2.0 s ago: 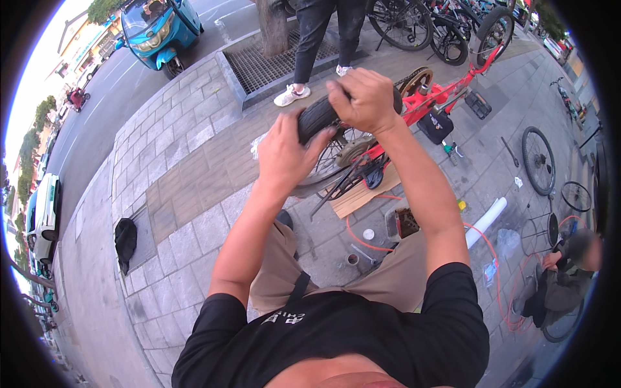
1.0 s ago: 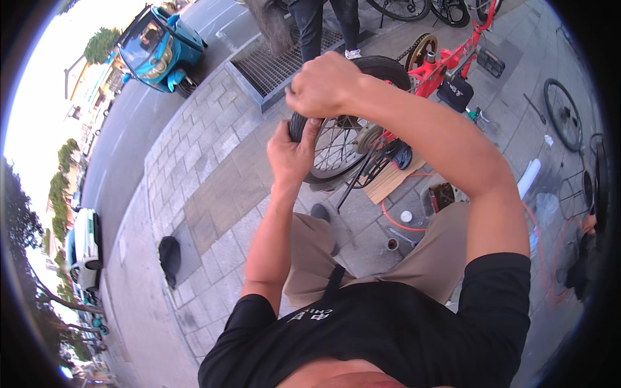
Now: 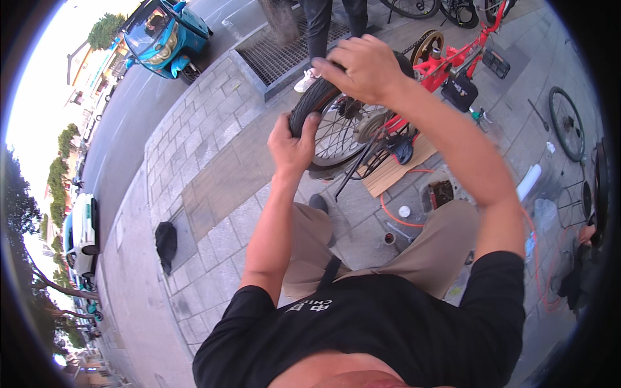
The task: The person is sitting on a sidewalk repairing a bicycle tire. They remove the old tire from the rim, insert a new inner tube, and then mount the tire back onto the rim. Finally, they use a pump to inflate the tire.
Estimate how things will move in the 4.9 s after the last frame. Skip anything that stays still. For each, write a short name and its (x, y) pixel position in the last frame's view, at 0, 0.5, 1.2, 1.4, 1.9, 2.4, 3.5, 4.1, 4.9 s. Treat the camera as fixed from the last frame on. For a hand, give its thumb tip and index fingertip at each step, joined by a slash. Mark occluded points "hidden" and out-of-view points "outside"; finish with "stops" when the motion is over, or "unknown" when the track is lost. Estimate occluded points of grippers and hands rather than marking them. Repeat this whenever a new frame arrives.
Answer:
left hand: (315, 114)/(300, 120) (310, 116)/(297, 119) (322, 108)/(300, 111) (335, 107)/(305, 94) (325, 102)/(303, 105) (313, 109)/(294, 108) (328, 98)/(299, 102) (329, 89)/(305, 103) (325, 96)/(304, 105)
right hand: (318, 70)/(334, 69) (292, 94)/(310, 96) (320, 65)/(335, 68) (316, 65)/(333, 71) (314, 47)/(329, 57) (336, 108)/(332, 111) (346, 64)/(350, 60) (311, 55)/(329, 63) (312, 61)/(326, 66)

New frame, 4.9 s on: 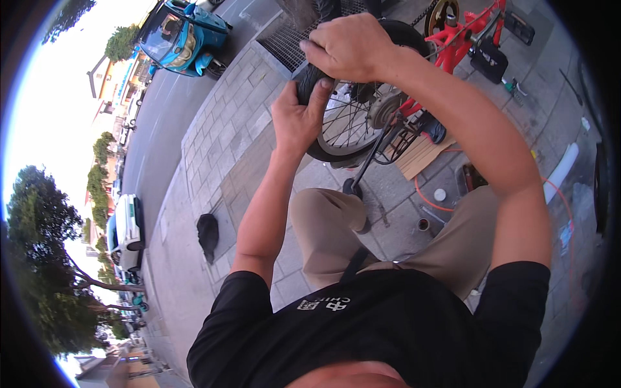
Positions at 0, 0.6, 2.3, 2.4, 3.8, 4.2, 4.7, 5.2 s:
rear bicycle wheel with black tire: (361, 95) (362, 93) (340, 117) (340, 118) (355, 97) (363, 96) (363, 91) (368, 91)
dark metal pliers: hidden hidden hidden hidden hidden (523, 198) (352, 117) (354, 99)
left hand: (329, 83)/(311, 94) (318, 124)/(301, 115) (321, 103)/(299, 99) (318, 103)/(297, 100) (313, 123)/(295, 127) (329, 138)/(303, 137) (326, 117)/(297, 97) (330, 91)/(310, 61)
right hand: (307, 49)/(326, 50) (331, 120)/(334, 122) (463, 229)/(468, 230) (459, 229)/(463, 230) (457, 274)/(454, 274) (517, 212)/(516, 202) (364, 127)/(366, 127) (364, 111)/(361, 130)

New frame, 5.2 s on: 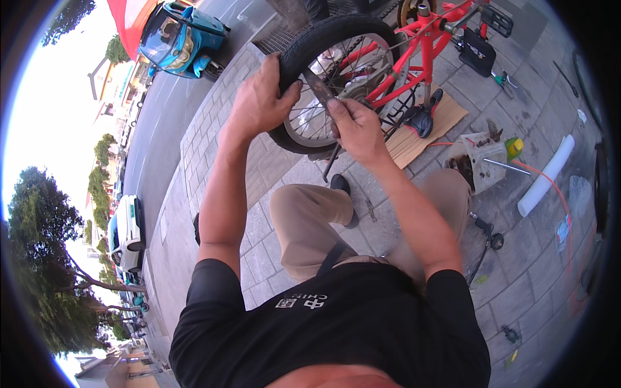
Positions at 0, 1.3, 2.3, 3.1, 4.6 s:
dark metal pliers: (321, 92) (330, 72) (332, 84) (332, 79) (471, 55)
left hand: (297, 86)/(279, 60) (304, 78)/(282, 78) (299, 79)/(275, 65) (308, 67)/(277, 75) (304, 80)/(286, 75)
right hand: (330, 103)/(329, 122) (338, 89)/(359, 86) (339, 93)/(356, 97) (330, 91)/(340, 96) (476, 67)/(495, 90)

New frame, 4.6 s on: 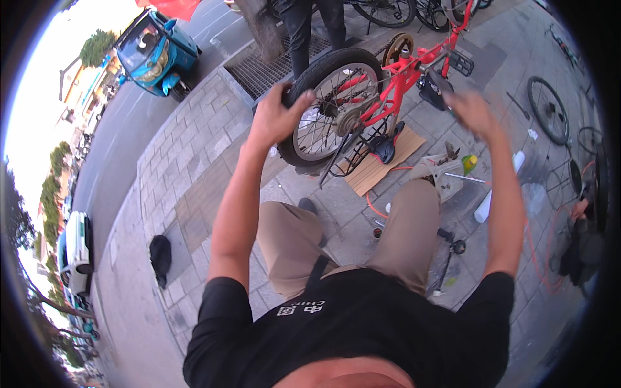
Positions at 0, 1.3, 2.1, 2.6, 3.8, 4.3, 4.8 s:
rear bicycle wheel with black tire: (330, 109) (327, 109) (324, 118) (332, 110) (331, 106) (320, 103) (308, 103)
dark metal pliers: (441, 89) (444, 134) hidden hidden hidden hidden hidden
left hand: (315, 97)/(291, 92) (311, 99)/(296, 104) (305, 150)/(289, 143) (302, 159)/(286, 148) (285, 118)/(279, 111) (276, 102)/(261, 95) (271, 84)/(243, 79)
right hand: (445, 98)/(457, 116) (443, 112)/(440, 114) (316, 59)/(320, 56) (386, 60)/(386, 59) (320, 115)/(318, 108) (309, 128)/(314, 123) (447, 276)/(449, 277)

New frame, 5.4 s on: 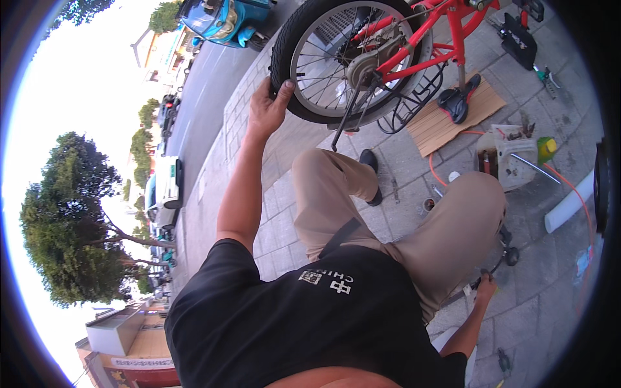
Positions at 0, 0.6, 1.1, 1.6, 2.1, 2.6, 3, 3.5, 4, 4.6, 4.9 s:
tire inflator gun with gauge: (507, 254) (540, 233) (397, 138) (391, 147) (389, 145) (389, 148) (385, 152) (392, 152) (382, 145) (400, 120) (397, 127)
orange air hose: (568, 182) (564, 166) (575, 178) (578, 187) (578, 191) (582, 194) (581, 187) (583, 193) stops
left hand: (291, 82)/(284, 85) (300, 68)/(292, 58) (291, 37)/(314, 49) (288, 35)/(323, 50) (288, 35)/(322, 43) (291, 62)/(291, 58) (290, 58)/(286, 58) (290, 58)/(286, 58) (310, 59)/(314, 55) (308, 65)/(325, 62) (305, 67)/(321, 61)
right hand: (485, 273)/(489, 267) (566, 227)/(572, 207) (346, 77)/(353, 95) (335, 80)/(343, 89) (321, 72)/(328, 79) (321, 73)/(328, 82) (320, 72)/(328, 81) (320, 75)/(335, 91) (322, 76)/(336, 89) (377, 140)/(385, 139) (379, 152)/(385, 157)

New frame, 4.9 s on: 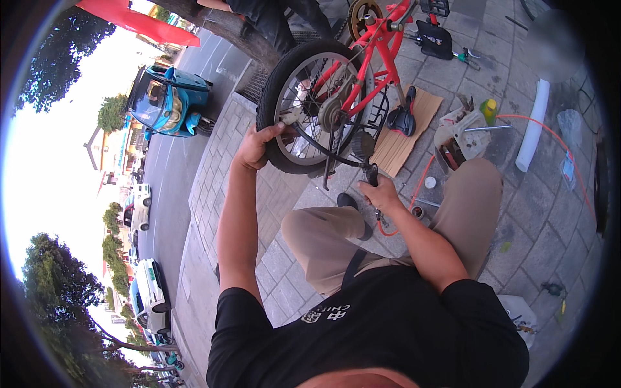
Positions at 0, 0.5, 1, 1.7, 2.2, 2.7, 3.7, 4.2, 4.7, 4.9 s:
rear bicycle wheel with black tire: (310, 107) (313, 105) (313, 106) (313, 108) (313, 108) (308, 108) (307, 120) (306, 118) (311, 126) (302, 130)
tire inflator gun with gauge: (365, 157) (380, 148) (382, 145) (383, 149) (377, 152) (372, 157) (369, 160) (438, 100) (598, 194) (559, 227)
orange air hose: (539, 123) (540, 124) (538, 124) (537, 124) (537, 124) (527, 126) (485, 166) (465, 145) (538, 131) (525, 118)
left hand: (280, 125)/(289, 118) (279, 105)/(261, 112) (276, 108)/(261, 109) (276, 110)/(261, 107) (276, 114)/(260, 109) (280, 125)/(265, 114) (292, 110)/(277, 99) (289, 111)/(271, 109) (289, 158)/(276, 152) (284, 156)/(271, 150)
right hand: (358, 184)/(365, 187) (372, 176)/(377, 178) (372, 174)/(380, 174) (373, 177)/(380, 179) (368, 181)/(376, 184) (368, 186)/(372, 188) (314, 114)/(324, 109) (417, 22)/(427, 29) unknown

